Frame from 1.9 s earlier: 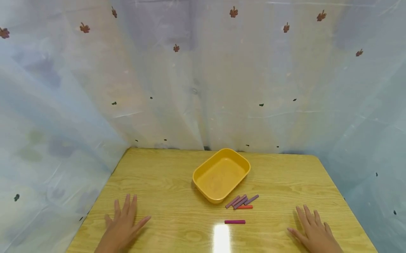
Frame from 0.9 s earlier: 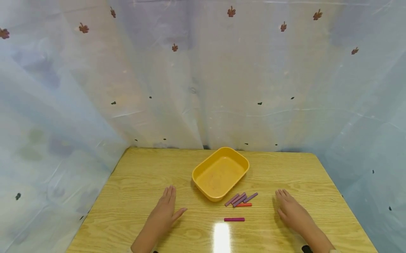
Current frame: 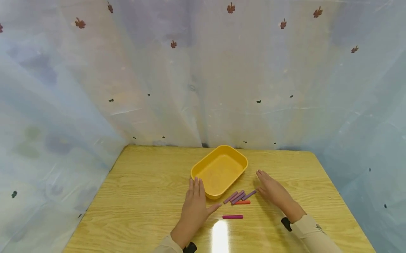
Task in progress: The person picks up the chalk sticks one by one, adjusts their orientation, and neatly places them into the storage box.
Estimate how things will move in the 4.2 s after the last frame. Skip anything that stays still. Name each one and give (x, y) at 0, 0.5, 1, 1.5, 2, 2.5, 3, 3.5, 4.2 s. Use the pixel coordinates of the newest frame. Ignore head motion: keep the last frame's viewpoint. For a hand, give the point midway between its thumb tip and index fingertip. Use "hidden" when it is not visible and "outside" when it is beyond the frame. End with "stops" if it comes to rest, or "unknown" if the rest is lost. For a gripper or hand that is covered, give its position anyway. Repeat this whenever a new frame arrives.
yellow plastic storage box: (219, 171) (219, 171) (219, 171) (218, 170) (215, 171) (210, 173) (202, 177) (194, 181) (192, 185)
left hand: (208, 192) (206, 189) (202, 185) (199, 185) (193, 184) unknown
right hand: (255, 181) (245, 173) (241, 172) (240, 172) (237, 175) (231, 180) (223, 187) (216, 194) (213, 204)

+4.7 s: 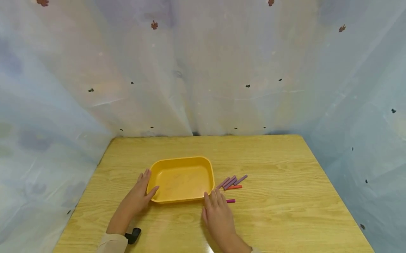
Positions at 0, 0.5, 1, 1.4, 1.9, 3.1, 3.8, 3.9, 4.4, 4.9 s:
right hand: (202, 202) (200, 207) (200, 213) (201, 214) (212, 209) (223, 205) (222, 207) (223, 207) (226, 203) (227, 196)

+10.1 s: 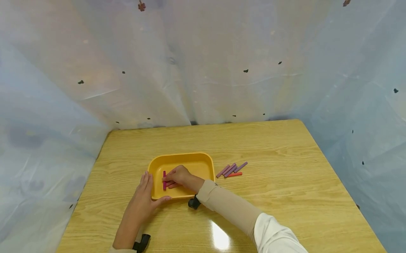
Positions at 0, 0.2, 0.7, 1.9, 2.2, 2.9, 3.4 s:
right hand: (160, 180) (160, 180) (161, 180) (159, 177) (171, 174) (202, 164) (220, 160)

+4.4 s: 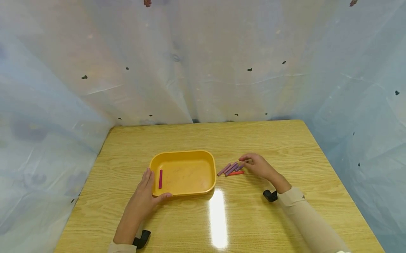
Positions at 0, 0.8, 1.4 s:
right hand: (239, 163) (239, 169) (238, 172)

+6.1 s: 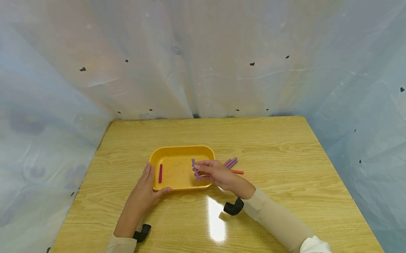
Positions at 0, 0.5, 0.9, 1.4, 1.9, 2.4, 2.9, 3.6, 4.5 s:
purple chalk stick: (196, 169) (191, 170) (186, 171) (182, 171) (175, 172) (170, 173) (167, 172) stops
right hand: (192, 168) (186, 168) (182, 168) (178, 169) (171, 170) (166, 170) (163, 170) stops

